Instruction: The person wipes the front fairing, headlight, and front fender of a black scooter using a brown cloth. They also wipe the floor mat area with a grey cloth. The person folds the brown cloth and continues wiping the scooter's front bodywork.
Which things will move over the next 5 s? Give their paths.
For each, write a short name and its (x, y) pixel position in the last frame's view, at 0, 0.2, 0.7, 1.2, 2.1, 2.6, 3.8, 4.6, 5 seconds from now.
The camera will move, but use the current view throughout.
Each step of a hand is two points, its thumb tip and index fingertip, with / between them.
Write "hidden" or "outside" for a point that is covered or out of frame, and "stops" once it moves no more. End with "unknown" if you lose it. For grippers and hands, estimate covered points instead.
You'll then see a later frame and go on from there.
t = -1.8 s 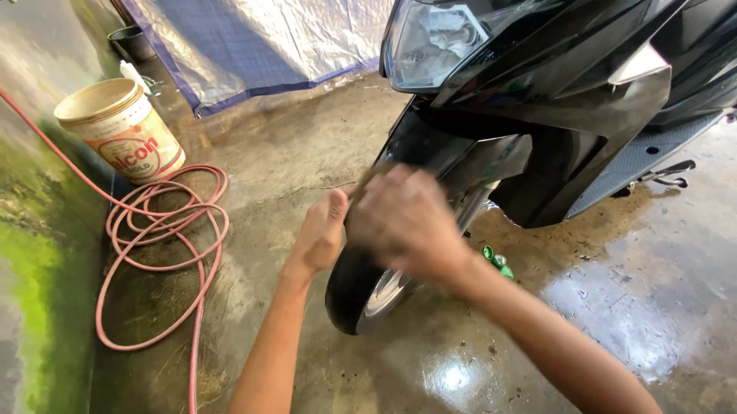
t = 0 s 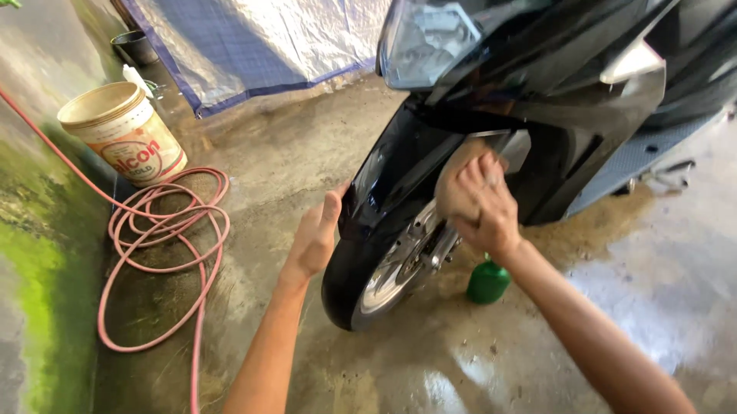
brown cloth: (463, 181) (494, 154) (485, 158) (491, 159) (386, 222) (394, 219) (440, 132) (468, 121) (426, 140)
left hand: (334, 186)/(351, 175) (343, 185)/(357, 174) (337, 191)/(350, 178) (332, 192)/(349, 178) (331, 192)/(339, 164) (351, 206)/(357, 172) (362, 183)/(350, 164) (366, 202)/(379, 217) (348, 187)/(367, 189)
right hand: (452, 206)/(460, 170) (474, 174)/(489, 139) (460, 178)/(478, 144) (465, 181)/(484, 141) (397, 206)/(398, 205) (431, 178)/(412, 183) (408, 157)/(412, 113) (440, 129)/(463, 134) (435, 170)/(427, 141)

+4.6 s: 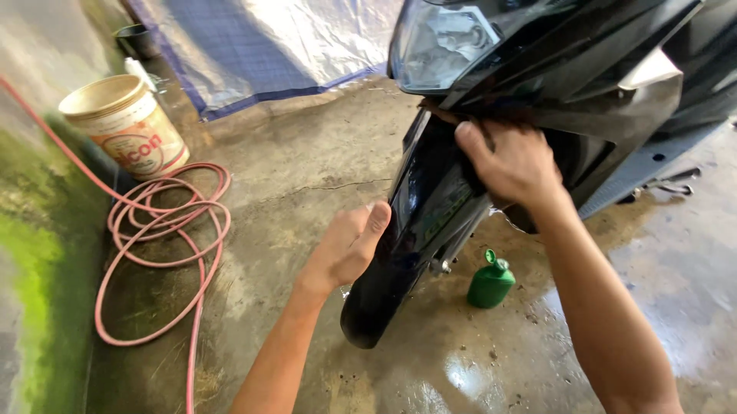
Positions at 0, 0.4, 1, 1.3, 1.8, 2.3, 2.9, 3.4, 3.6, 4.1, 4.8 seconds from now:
brown cloth: (484, 129) (442, 146) (417, 176) (401, 212) (416, 210) (414, 202) (455, 164) (447, 170) (474, 163) (472, 163) (450, 168)
left hand: (380, 206)/(390, 222) (363, 190)/(379, 193) (369, 188)/(383, 164) (333, 172)/(353, 149) (367, 179)/(365, 154) (381, 185)/(380, 160) (402, 201)/(397, 161) (388, 208)/(383, 163) (391, 212)/(387, 165) (380, 210)/(382, 162) (377, 221)/(377, 165)
right hand: (456, 135)/(477, 141) (450, 176)/(442, 147) (415, 197)/(399, 174) (383, 239)/(366, 220) (387, 247)/(376, 234) (414, 233)/(406, 222) (453, 173)/(447, 146) (448, 185)/(447, 144) (477, 162)/(498, 126) (474, 162)/(481, 131) (444, 167)/(433, 149)

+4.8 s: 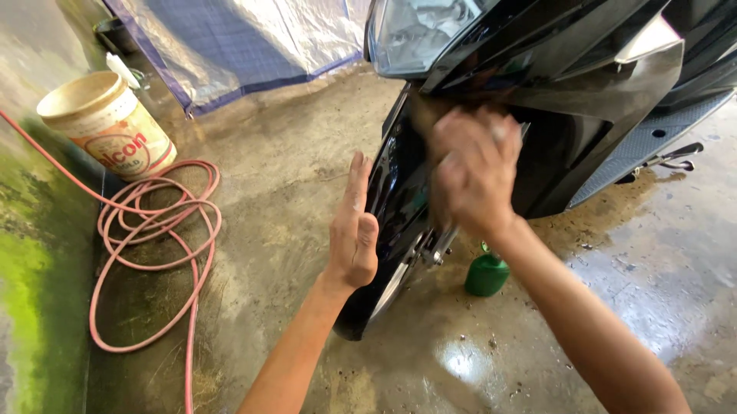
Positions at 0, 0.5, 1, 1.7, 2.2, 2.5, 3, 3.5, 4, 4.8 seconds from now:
brown cloth: (449, 155) (472, 148) (414, 151) (447, 205) (460, 185) (449, 185) (426, 213) (464, 238) (455, 230) (409, 198)
left hand: (370, 219)/(369, 157) (363, 220)/(368, 159) (363, 215)/(365, 157) (452, 209)/(411, 146) (432, 200)/(389, 142) (381, 173)/(373, 153) (358, 168)/(395, 170) (407, 197)/(366, 144) (472, 244)/(463, 196) (333, 192)/(376, 157)
right hand: (443, 154)/(431, 135) (476, 134)/(461, 128) (427, 181)/(400, 154) (473, 173)/(445, 170) (508, 150)/(509, 139) (519, 148)/(508, 140) (453, 266)/(455, 131) (516, 252)/(473, 236) (470, 234)/(471, 215) (411, 204)/(418, 211)

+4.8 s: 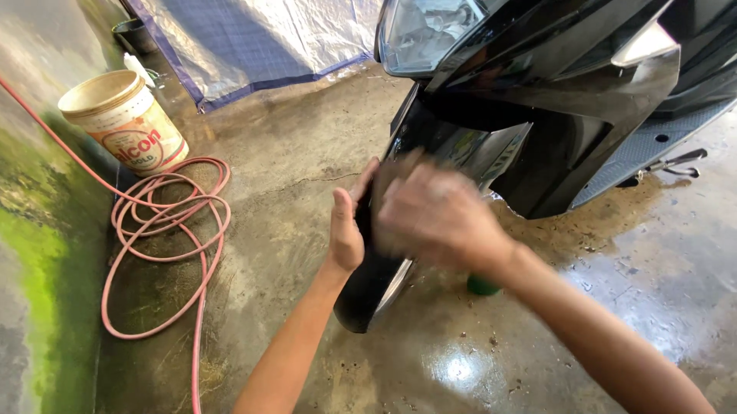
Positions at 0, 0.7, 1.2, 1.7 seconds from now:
brown cloth: (409, 195) (456, 155) (473, 153) (487, 137)
left hand: (336, 187)/(378, 156) (333, 197)/(373, 161) (340, 193)/(378, 162) (370, 200)/(375, 160)
right hand: (411, 201)/(417, 208) (436, 171)/(442, 147) (452, 187)/(461, 160) (468, 159)/(497, 118)

